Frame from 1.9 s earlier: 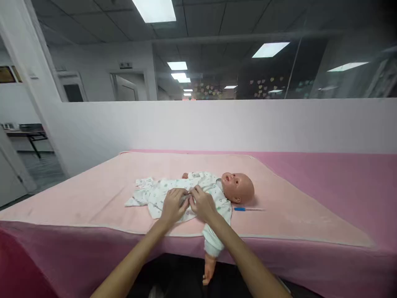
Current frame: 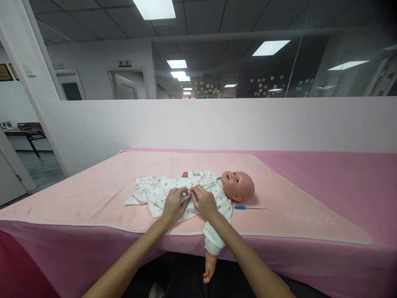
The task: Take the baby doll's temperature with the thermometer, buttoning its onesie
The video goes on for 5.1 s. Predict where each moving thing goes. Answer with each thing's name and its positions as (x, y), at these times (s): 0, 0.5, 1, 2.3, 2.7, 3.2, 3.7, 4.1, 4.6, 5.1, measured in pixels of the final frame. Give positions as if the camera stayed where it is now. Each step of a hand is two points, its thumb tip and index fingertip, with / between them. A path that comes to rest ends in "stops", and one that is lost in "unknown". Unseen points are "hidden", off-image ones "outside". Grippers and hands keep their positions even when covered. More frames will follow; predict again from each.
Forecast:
glass thermometer with blue end: (249, 208) (249, 208) (249, 208) (259, 211) (258, 211) (247, 185) (237, 193) (240, 191) (254, 186) (292, 183)
left hand: (187, 198)/(188, 193) (187, 198)/(189, 195) (179, 190)/(177, 187) (183, 192)/(179, 190) (171, 188)/(170, 187) (174, 188)/(175, 189) (175, 190)/(177, 190) stops
right hand: (192, 193)/(190, 194) (193, 191)/(191, 192) (196, 189)/(193, 189) (269, 204)/(267, 199) (259, 198)/(260, 197) (270, 177)/(274, 179) (252, 178)/(251, 180) (256, 180)/(253, 181) (260, 179)/(256, 180) (266, 180)/(263, 180)

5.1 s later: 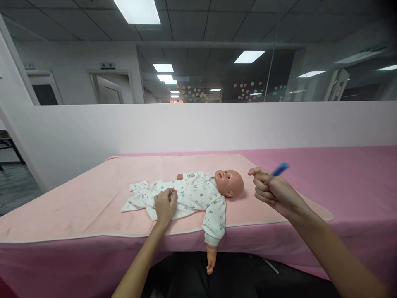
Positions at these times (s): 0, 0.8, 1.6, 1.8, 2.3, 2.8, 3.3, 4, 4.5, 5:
glass thermometer with blue end: (273, 175) (243, 205) (237, 207) (242, 207) stops
left hand: (175, 192)/(176, 194) (175, 192)/(175, 190) (209, 183)/(211, 181) (209, 180)/(209, 181) (203, 185)/(207, 183) (204, 183)/(206, 182) (205, 185)/(208, 182) (192, 184)/(197, 180) (194, 188)/(198, 185) (192, 188)/(195, 188)
right hand: (253, 174)/(251, 175) (255, 196)/(248, 198) (239, 196)/(240, 196) (214, 183)/(211, 183) (207, 178)/(202, 177) (209, 184)/(204, 180) (211, 181)/(208, 178) (208, 183)/(206, 178) (208, 181)/(206, 181) (209, 184)/(204, 185)

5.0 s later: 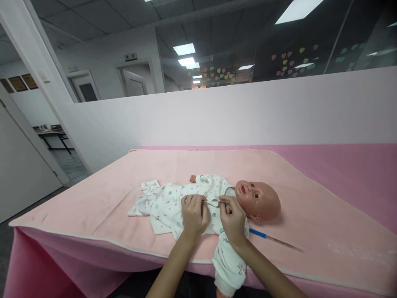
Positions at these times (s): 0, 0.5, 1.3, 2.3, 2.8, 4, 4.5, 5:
left hand: (203, 204)/(207, 203) (204, 208)/(208, 204) (207, 205)/(208, 201) (192, 209)/(194, 206) (191, 209)/(191, 204) (187, 208)/(190, 202) (187, 209)/(192, 204) (185, 209)/(185, 201)
right hand: (226, 202)/(219, 201) (212, 205)/(207, 203) (213, 205)/(209, 204) (216, 205)/(211, 204) (215, 205)/(211, 204) (215, 205)/(210, 205) (214, 205)/(210, 205) (217, 205)/(214, 203)

